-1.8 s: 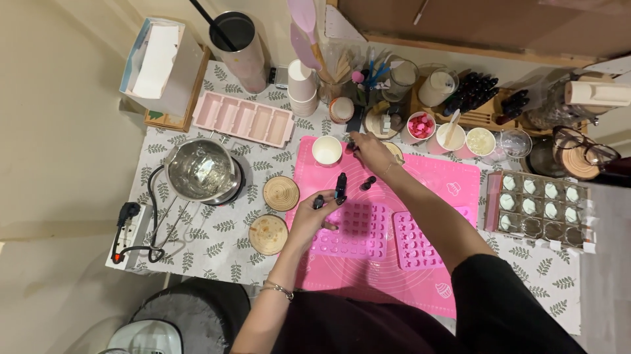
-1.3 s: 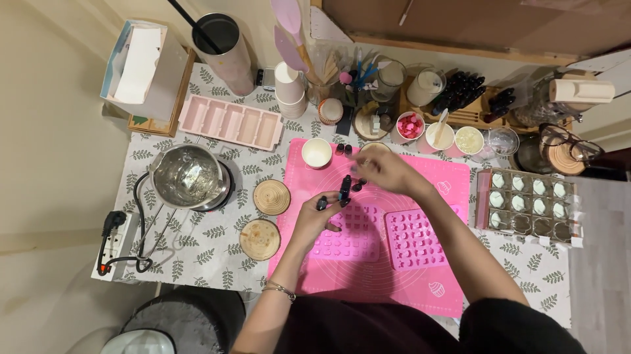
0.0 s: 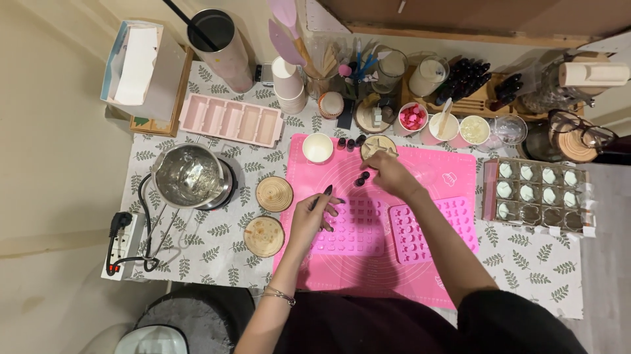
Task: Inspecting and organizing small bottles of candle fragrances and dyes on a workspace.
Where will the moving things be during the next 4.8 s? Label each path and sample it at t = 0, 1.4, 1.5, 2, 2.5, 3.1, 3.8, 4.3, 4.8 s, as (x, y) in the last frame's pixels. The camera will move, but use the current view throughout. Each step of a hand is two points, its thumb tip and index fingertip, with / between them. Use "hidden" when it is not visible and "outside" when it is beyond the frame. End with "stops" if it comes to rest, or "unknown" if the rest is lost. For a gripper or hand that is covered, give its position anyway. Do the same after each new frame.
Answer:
small dark dye bottle: hidden hidden hidden (358, 162) (350, 152) stops
small dark dye bottle: (314, 204) hidden hidden (308, 218) (308, 209) (318, 198) (343, 209) (360, 154) (362, 151)
left hand: (327, 192)/(338, 202) (303, 198)/(313, 217) (306, 196)/(314, 215) (297, 193)/(331, 194) (291, 193)/(317, 186) (310, 196)/(315, 171) (333, 205)/(324, 191) (326, 219)/(326, 210) (350, 200)/(355, 206)
right hand: (378, 175)/(364, 167) (351, 174)/(351, 164) (355, 187)/(352, 180) (375, 162)/(365, 157) (352, 156)/(351, 146) (349, 159)/(349, 145) (353, 207)/(347, 203) (360, 158)/(362, 147) (444, 146)/(439, 144)

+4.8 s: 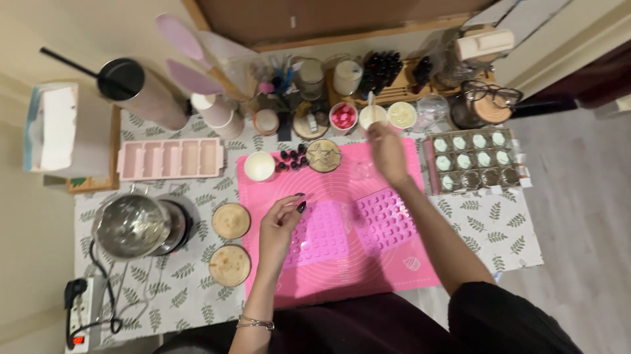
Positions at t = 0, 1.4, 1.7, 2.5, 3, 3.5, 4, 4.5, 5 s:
purple-label fragrance bottle: hidden (440, 99) (437, 107) (406, 57) hidden hidden hidden hidden hidden
brown-label fragrance bottle: hidden hidden hidden hidden hidden (422, 59) (407, 114) (407, 108) (405, 67)
blue-label fragrance bottle: hidden hidden hidden hidden hidden hidden (453, 41) (453, 41) (440, 50)
left hand: (296, 208)/(302, 212) (433, 117)/(427, 88) (427, 125)/(426, 104) (385, 146)/(366, 117) (372, 140)/(351, 111) (363, 128)/(355, 105) (387, 119)/(396, 113) (390, 128)/(380, 101) (357, 134)/(360, 123)
right hand: (372, 135)/(368, 134) (463, 77)/(458, 95) (456, 83)/(461, 105) (412, 57)/(403, 50) (421, 61)/(429, 53) (432, 62)/(435, 51) (432, 107)/(419, 97) (425, 111)/(414, 93) (410, 65)/(410, 58)

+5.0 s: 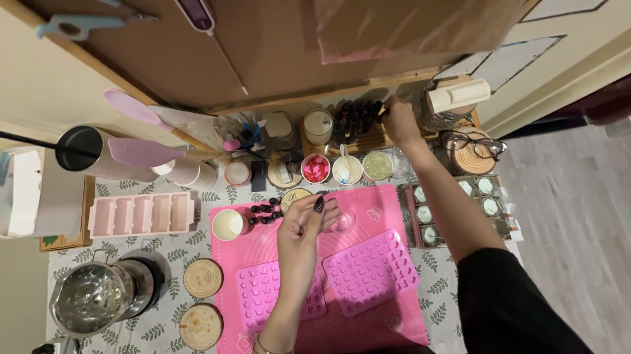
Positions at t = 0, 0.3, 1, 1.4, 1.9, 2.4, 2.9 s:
blue-label fragrance bottle: (396, 125) (392, 126) (384, 128) (375, 159) (376, 172) (339, 216) (296, 266)
left hand: (316, 208)/(321, 194) (314, 207)/(315, 196) (304, 194)/(312, 202) (319, 204)/(328, 225) (329, 209)/(334, 215) (277, 252)/(293, 248) (196, 317)/(212, 331)
right hand: (387, 112)/(387, 106) (393, 107)/(392, 99) (397, 132)/(397, 117) (399, 166)/(387, 141) (397, 166)/(384, 149) (365, 213)/(348, 194) (306, 261)/(291, 237)

